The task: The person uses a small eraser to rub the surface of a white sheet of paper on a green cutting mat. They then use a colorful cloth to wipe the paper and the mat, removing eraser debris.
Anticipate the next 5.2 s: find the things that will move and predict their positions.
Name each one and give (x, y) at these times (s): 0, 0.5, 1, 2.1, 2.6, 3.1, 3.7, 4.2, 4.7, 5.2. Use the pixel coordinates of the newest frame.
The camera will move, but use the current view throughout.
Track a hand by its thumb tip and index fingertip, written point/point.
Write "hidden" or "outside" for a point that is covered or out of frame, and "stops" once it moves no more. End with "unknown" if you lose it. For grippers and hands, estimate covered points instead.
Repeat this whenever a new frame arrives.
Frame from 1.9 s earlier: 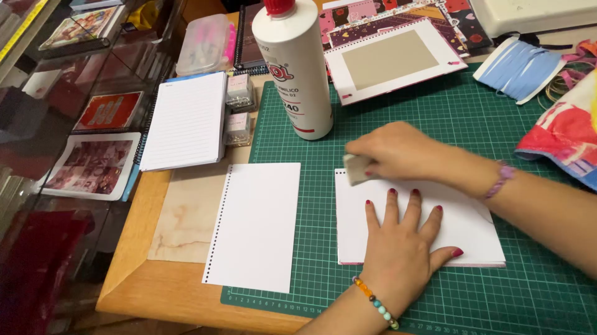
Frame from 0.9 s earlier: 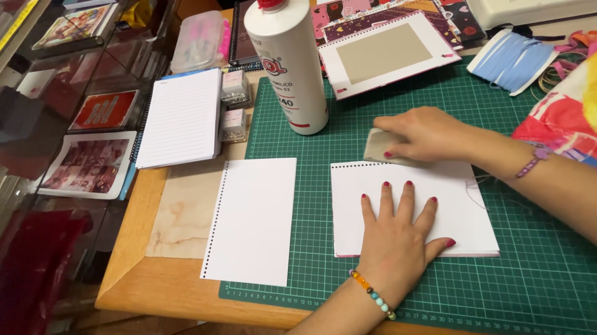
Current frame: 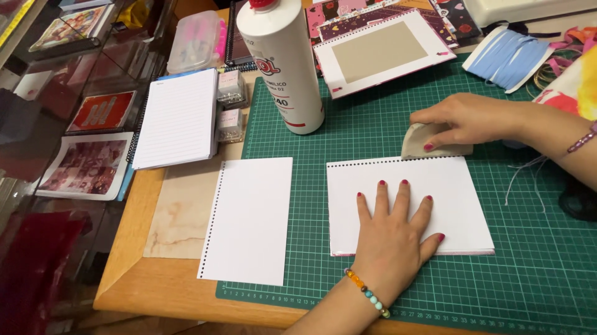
flat grey-beige eraser block: (429, 141) (427, 143) (404, 153) (382, 155) (320, 160) (394, 152) (439, 144) (468, 118) (476, 111) (412, 157)
right hand: (427, 149)/(418, 136) (425, 151)/(417, 134) (412, 159)/(417, 150) (391, 159)/(391, 151) (331, 162)/(329, 154) (401, 159)/(399, 147) (450, 152)/(448, 140) (469, 107)/(459, 98) (480, 64)/(427, 97) (417, 163)/(421, 157)

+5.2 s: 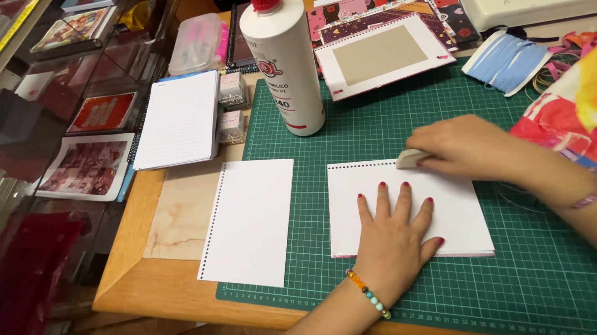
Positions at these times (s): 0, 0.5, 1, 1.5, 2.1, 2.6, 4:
flat grey-beige eraser block: (414, 159) (349, 156) (330, 141) (423, 149) (488, 117) (513, 101) (342, 166)
left hand: (442, 241)/(428, 199) (442, 243)/(428, 199) (442, 243)/(428, 199) (445, 242)/(428, 199) (444, 242)/(427, 200) (439, 230)/(427, 200) (434, 255)/(415, 218)
right hand: (419, 165)/(423, 159) (356, 163)/(360, 154) (333, 149)/(331, 139) (423, 157)/(413, 141) (492, 77)/(463, 92) (539, 69)/(481, 73) (356, 169)/(359, 167)

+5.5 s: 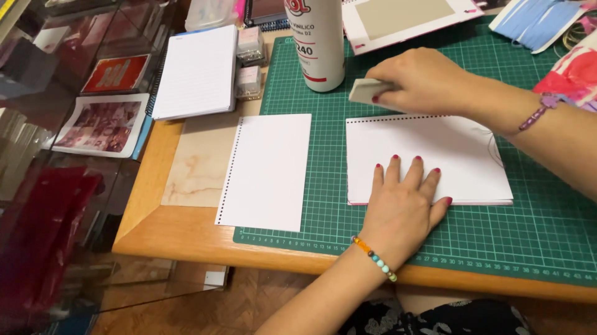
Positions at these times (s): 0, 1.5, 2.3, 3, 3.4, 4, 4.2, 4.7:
flat grey-beige eraser block: (371, 93) (442, 120) (450, 157) (431, 108) (405, 121) (401, 121) (388, 151) (376, 159)
left hand: (448, 201)/(435, 169) (449, 202)/(436, 171) (447, 203)/(434, 172) (457, 200)/(431, 180) (459, 208)/(432, 182) (454, 209)/(433, 181) (452, 211)/(432, 182) (452, 213)/(433, 190)
right hand: (380, 98)/(390, 96) (452, 124)/(439, 117) (461, 165)/(447, 160) (441, 114)/(439, 106) (418, 126)/(414, 120) (413, 127)/(406, 119) (403, 155)/(395, 152) (393, 163)/(381, 157)

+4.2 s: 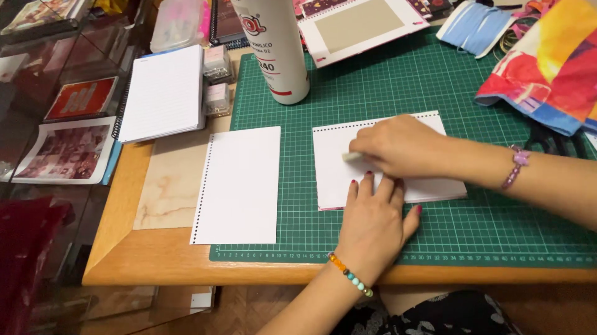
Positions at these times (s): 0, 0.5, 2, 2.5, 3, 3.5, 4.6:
flat grey-beige eraser block: (354, 156) (344, 165) (365, 112) (335, 162) (344, 175) (374, 190) (423, 171)
left hand: (417, 208)/(398, 182) (417, 211)/(399, 190) (315, 125)/(324, 119) (331, 139)/(340, 121) (332, 141)/(347, 122) (340, 159)/(355, 136) (338, 158)/(354, 135)
right hand: (368, 159)/(361, 156) (361, 167)/(349, 162) (377, 118)/(363, 110) (355, 163)/(342, 162) (359, 168)/(338, 176) (382, 181)/(361, 199) (430, 171)/(408, 186)

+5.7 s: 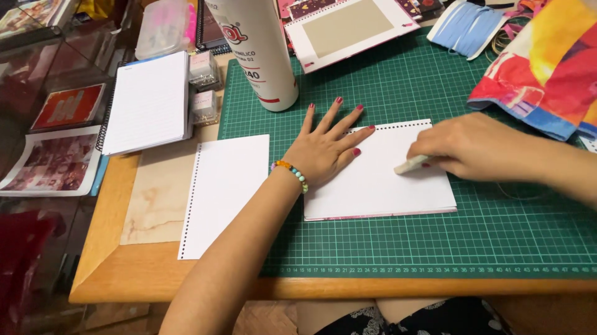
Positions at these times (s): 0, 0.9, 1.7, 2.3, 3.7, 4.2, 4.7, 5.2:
flat grey-beige eraser block: (414, 165) (415, 177) (428, 176) (449, 175) (491, 152) (499, 144) (505, 149) (503, 121)
left hand: (358, 151)/(374, 127) (359, 151)/(374, 128) (358, 153)/(375, 130) (359, 152)/(376, 129) (358, 152)/(374, 128) (356, 150)/(374, 128) (358, 149)/(371, 119) (367, 175)/(371, 146)
right hand: (427, 165)/(412, 162) (417, 184)/(404, 178) (438, 187)/(408, 208) (460, 187)/(429, 205) (501, 155)/(468, 146) (511, 139)/(487, 110) (515, 132)/(462, 116) (489, 89)/(462, 101)

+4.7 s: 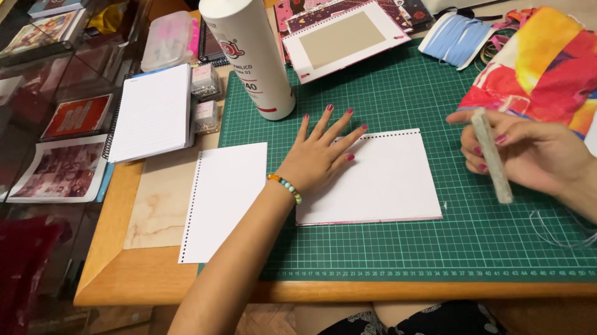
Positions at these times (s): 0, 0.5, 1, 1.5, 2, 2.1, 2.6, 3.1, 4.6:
flat grey-beige eraser block: (492, 156) (488, 130) (476, 87) (407, 160) (404, 170) (399, 171) (395, 170) (397, 170) (392, 172)
left hand: (352, 157)/(365, 128) (361, 182)/(364, 154) (493, 235)/(453, 179) (524, 232)/(458, 184) (526, 234)/(464, 192) (525, 233)/(463, 190) (528, 233)/(468, 202) (528, 233)/(470, 210) (458, 207)/(459, 217)
right hand: (500, 140)/(450, 125) (474, 100)/(449, 111) (477, 57)/(448, 60) (425, 195)/(401, 191) (399, 197)/(410, 197) (390, 196)/(406, 199) (387, 194)/(400, 203) (387, 200)/(400, 202) (385, 199)/(390, 200)

